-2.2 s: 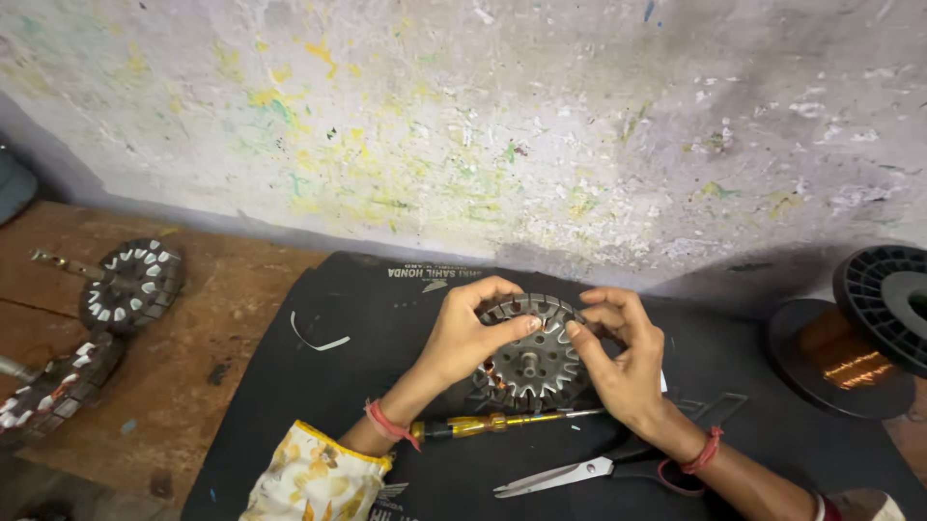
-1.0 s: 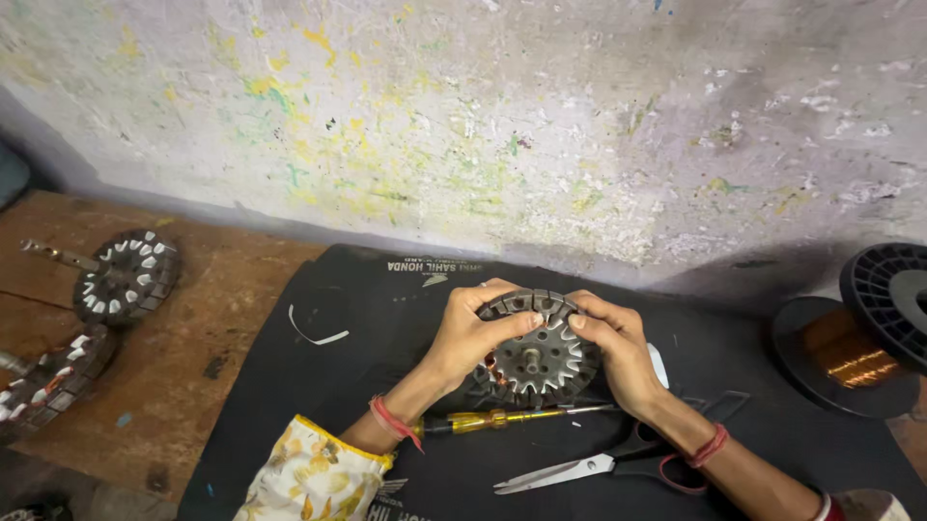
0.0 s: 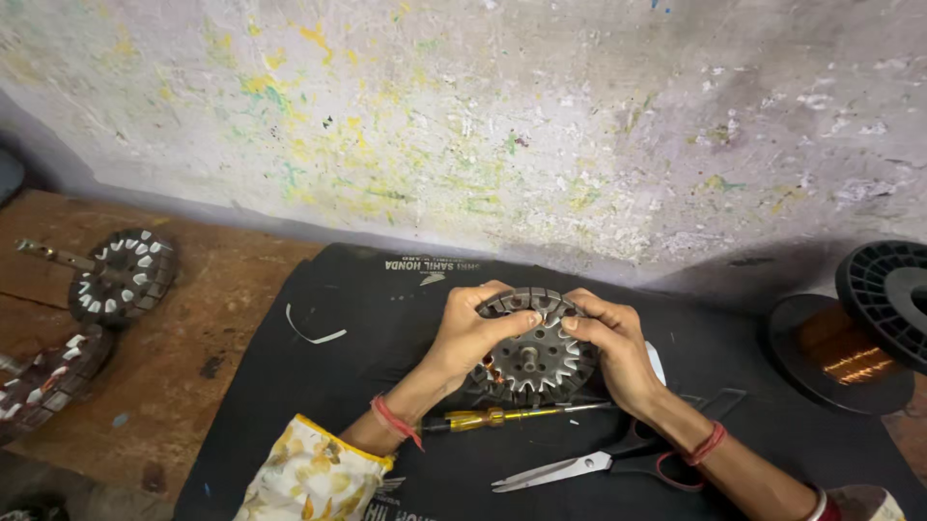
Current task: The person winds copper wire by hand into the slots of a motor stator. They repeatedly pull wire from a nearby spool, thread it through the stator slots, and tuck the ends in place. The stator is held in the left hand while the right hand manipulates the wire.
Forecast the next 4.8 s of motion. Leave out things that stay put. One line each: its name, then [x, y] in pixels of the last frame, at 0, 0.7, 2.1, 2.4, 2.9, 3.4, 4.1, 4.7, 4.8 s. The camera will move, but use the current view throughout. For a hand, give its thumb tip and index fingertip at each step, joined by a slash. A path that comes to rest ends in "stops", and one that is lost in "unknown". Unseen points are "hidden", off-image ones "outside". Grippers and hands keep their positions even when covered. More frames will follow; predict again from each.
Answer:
thin copper wire strand: hidden hidden hidden [571, 296] [568, 283] [569, 295] [553, 375] [530, 387] [530, 388]
left hand: [534, 319]/[533, 312] [533, 324]/[528, 317] [537, 324]/[542, 308] [536, 324]/[536, 317] [538, 326]/[539, 312] [538, 325]/[540, 314] [534, 323]/[539, 314] [537, 321]/[525, 277] [535, 322]/[525, 274]
right hand: [568, 325]/[552, 325] [553, 328]/[545, 314] [572, 299]/[552, 266] [570, 314]/[552, 306] [578, 282]/[577, 271] [582, 295]/[582, 287] [572, 384]/[548, 369] [547, 399]/[527, 384] [546, 402]/[529, 384]

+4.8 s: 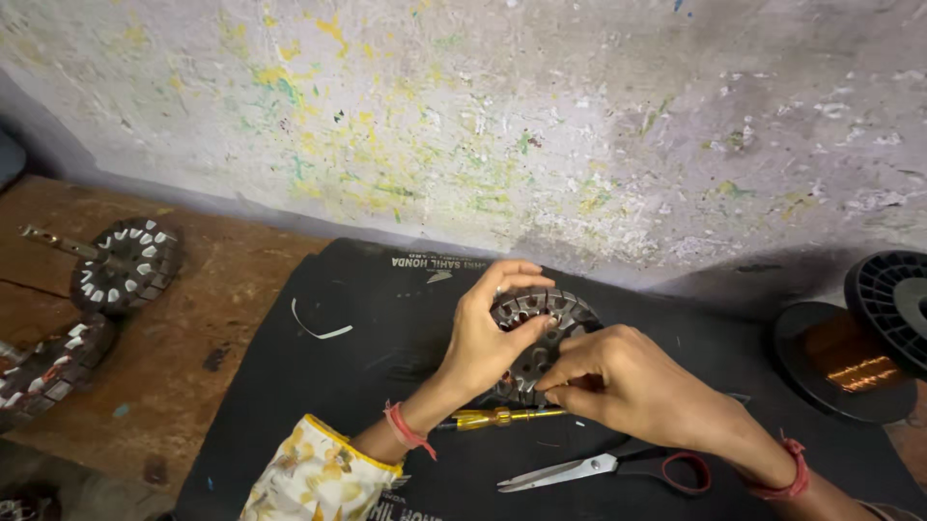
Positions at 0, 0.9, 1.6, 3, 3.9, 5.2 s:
thin copper wire strand: [540, 386] [547, 293] [545, 287] [570, 285] [585, 280] [578, 343]
left hand: [546, 321]/[537, 272] [553, 337]/[545, 325] [548, 331]/[547, 320] [563, 315]/[537, 252] [553, 319]/[553, 292] [552, 322]/[545, 292]
right hand: [557, 401]/[540, 383] [556, 285]/[549, 272] [550, 282]/[546, 281] [562, 312]/[565, 317] [597, 283]/[596, 270] [588, 349]/[577, 332]

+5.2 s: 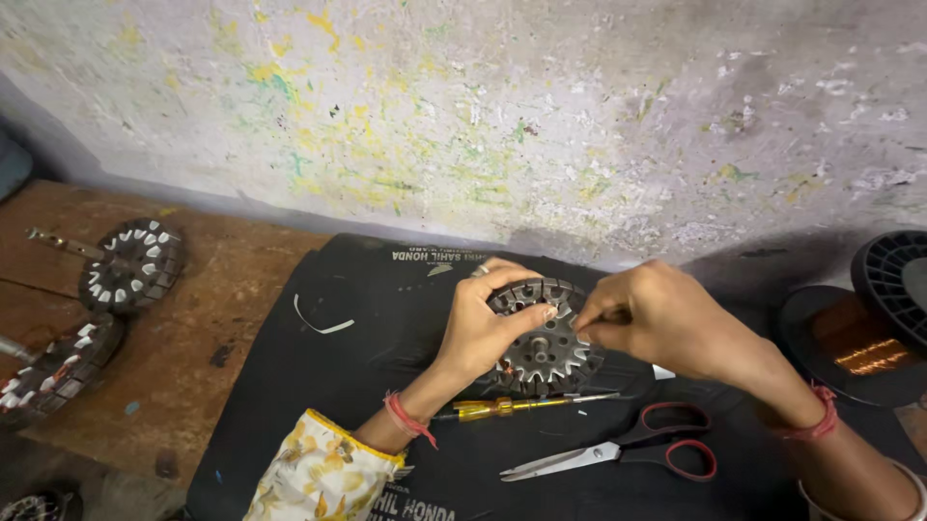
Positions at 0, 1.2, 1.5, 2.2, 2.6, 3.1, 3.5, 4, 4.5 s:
thin copper wire strand: [575, 333] [575, 370] [569, 352] [557, 312] [549, 290] [588, 337] [544, 290] [577, 321] [527, 321]
right hand: [585, 339]/[574, 321] [590, 378]/[575, 363] [692, 358]/[694, 353] [569, 312]/[540, 296] [564, 298]/[543, 285] [608, 335]/[590, 335] [556, 285]/[541, 282] [591, 321]/[568, 315] [542, 324]/[524, 317]

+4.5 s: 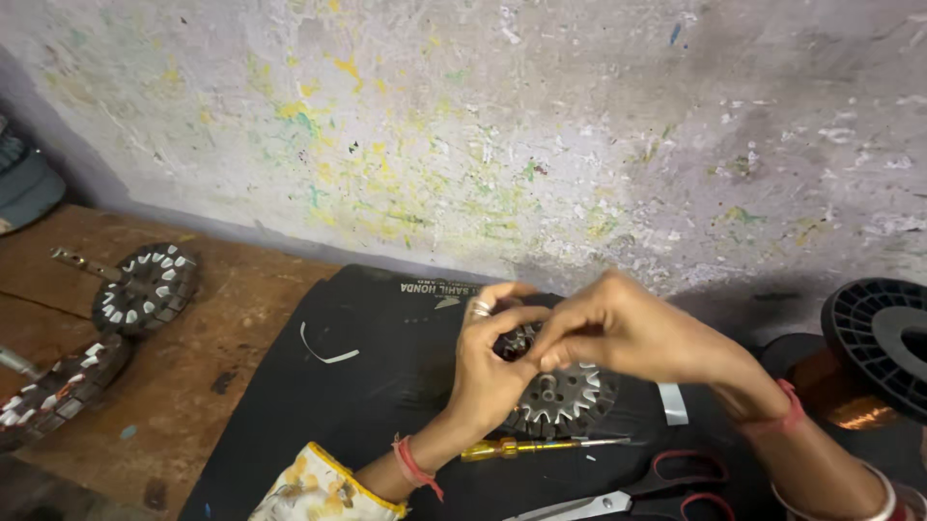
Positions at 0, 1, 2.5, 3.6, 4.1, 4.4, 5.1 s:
thin copper wire strand: [536, 363] [553, 314] [568, 320] [594, 306] [604, 321] [609, 339] [601, 387]
left hand: [561, 352]/[547, 316] [555, 354]/[554, 345] [565, 351]/[562, 305] [561, 352]/[565, 322] stops
right hand: [551, 367]/[533, 358] [560, 309]/[556, 304] [576, 329]/[569, 324] [606, 302]/[601, 291] [608, 322]/[603, 313] [609, 345]/[609, 332] [607, 400]/[597, 379]

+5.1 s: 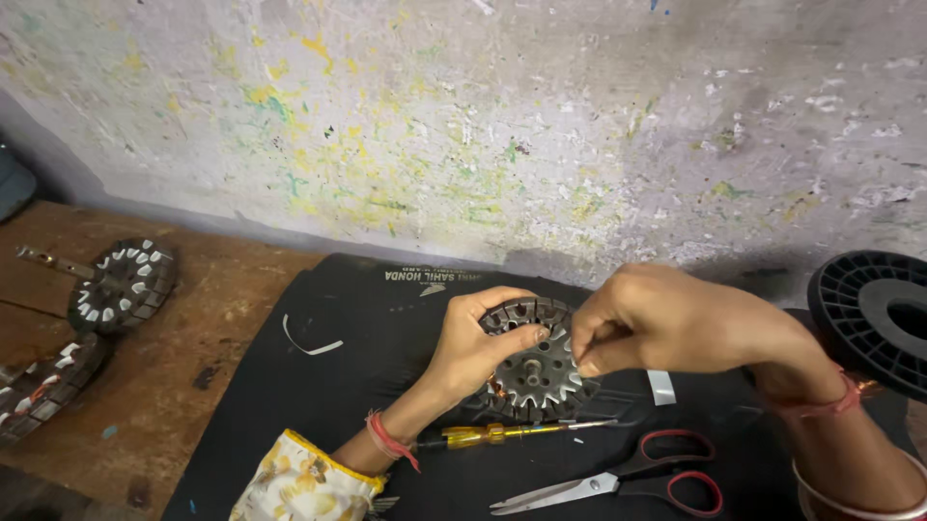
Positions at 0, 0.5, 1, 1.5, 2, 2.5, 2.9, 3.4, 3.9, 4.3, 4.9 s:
slotted metal motor stator: [535, 360] [535, 362] [536, 362] [532, 363] [531, 365] [551, 330] [551, 322] [544, 313] [545, 321] stops
thin copper wire strand: [577, 368] [544, 333] [533, 310] [560, 380] [587, 373] [601, 350] [584, 361] [598, 311] [550, 254] [549, 260] [548, 264]
left hand: [542, 335]/[541, 309] [545, 335]/[543, 296] [544, 335]/[544, 301] [536, 337]/[536, 309] [539, 335]/[541, 318] [561, 296]/[552, 284] [540, 297]/[552, 265] [558, 330]/[551, 326] [548, 320]/[545, 306] [546, 324]/[546, 309] [534, 312]/[529, 300]
right hand: [582, 380]/[573, 359] [549, 345]/[538, 329] [539, 309]/[532, 309] [573, 382]/[562, 376] [599, 384]/[584, 371] [610, 361]/[605, 343] [597, 369]/[581, 355] [612, 322]/[590, 308] [558, 249]/[557, 248] [553, 252]/[550, 252] [556, 259]/[548, 258]

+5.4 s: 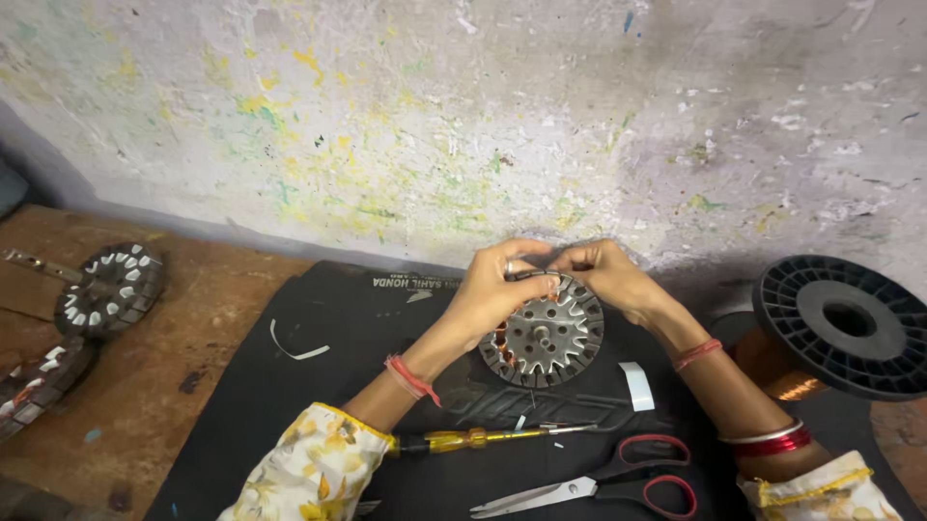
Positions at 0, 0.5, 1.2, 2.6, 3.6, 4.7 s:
thin copper wire strand: [553, 269] [564, 269] [570, 274] [578, 299] [558, 311] [540, 269]
left hand: [553, 284]/[552, 252] [549, 290]/[553, 269] [549, 297]/[551, 274] [545, 295]/[542, 276] [534, 320]/[546, 310] [539, 301]/[533, 299]
right hand: [558, 281]/[549, 281] [558, 294]/[551, 291] [576, 291]/[564, 289] [585, 304]/[575, 293] [570, 316]/[561, 307] [542, 259]/[540, 259]

